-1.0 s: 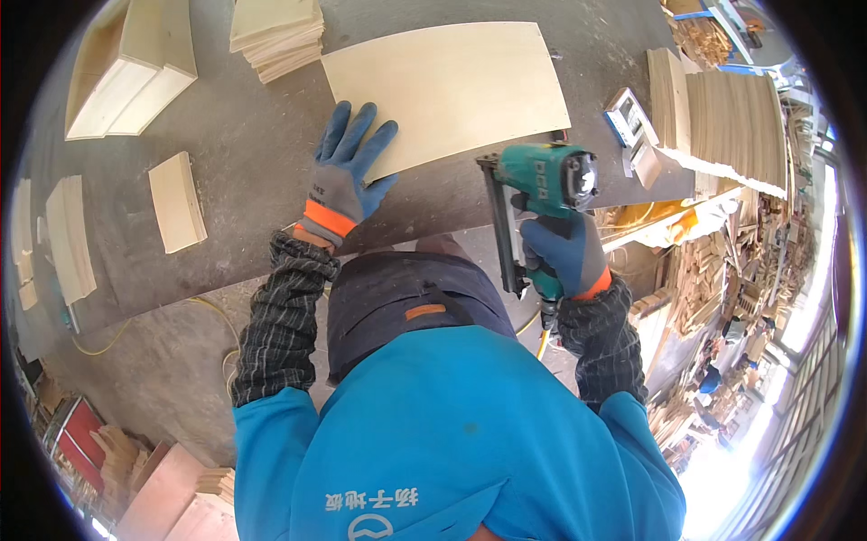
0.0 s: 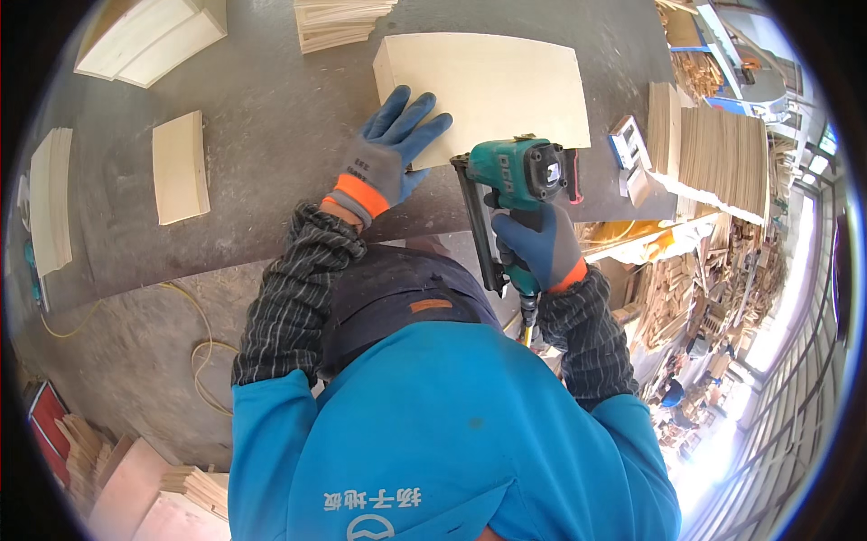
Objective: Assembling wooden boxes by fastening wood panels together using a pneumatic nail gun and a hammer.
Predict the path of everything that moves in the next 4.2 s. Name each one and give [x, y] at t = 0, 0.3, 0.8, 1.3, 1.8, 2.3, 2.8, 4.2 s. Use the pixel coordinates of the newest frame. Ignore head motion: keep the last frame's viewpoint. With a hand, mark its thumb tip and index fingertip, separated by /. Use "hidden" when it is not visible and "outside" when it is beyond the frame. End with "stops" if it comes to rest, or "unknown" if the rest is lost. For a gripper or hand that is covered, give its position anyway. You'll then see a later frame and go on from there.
teal pneumatic nail gun: [509, 183] [510, 183] [548, 182] [542, 181] [585, 202] [588, 259] [589, 246] [554, 176]
wooden box with plywood panel: [481, 97] [481, 97] [481, 97] [481, 97] [481, 97] [488, 94] [482, 80] [504, 74]
left hand: [425, 161]/[448, 119] [426, 162]/[448, 119] [424, 162]/[448, 119] [422, 163]/[445, 119] [413, 169]/[441, 121] [401, 173]/[423, 121] [483, 195]/[475, 147] [473, 167]/[495, 136]
right hand: [499, 224]/[489, 207] [498, 223]/[490, 209] [536, 214]/[527, 198] [530, 211]/[521, 199] [570, 232]/[563, 218] [579, 274]/[578, 266] [580, 259]/[577, 254] [551, 214]/[541, 203]

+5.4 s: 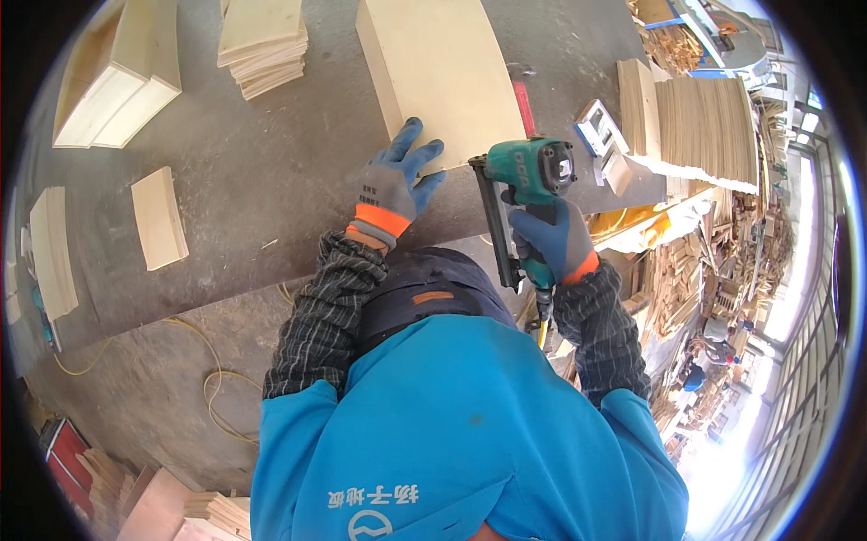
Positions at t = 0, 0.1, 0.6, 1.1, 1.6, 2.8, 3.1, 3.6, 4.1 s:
teal pneumatic nail gun: [524, 180] [535, 180] [531, 177] [524, 177] [520, 175] [627, 258] [641, 262] [664, 226] [683, 251]
right hand: [519, 216]/[511, 201] [528, 216]/[516, 200] [523, 210]/[514, 200] [517, 211]/[509, 199] [513, 212]/[506, 199] [621, 284]/[608, 275] [633, 284]/[620, 258] [656, 246]/[640, 208] [673, 263]/[665, 265]

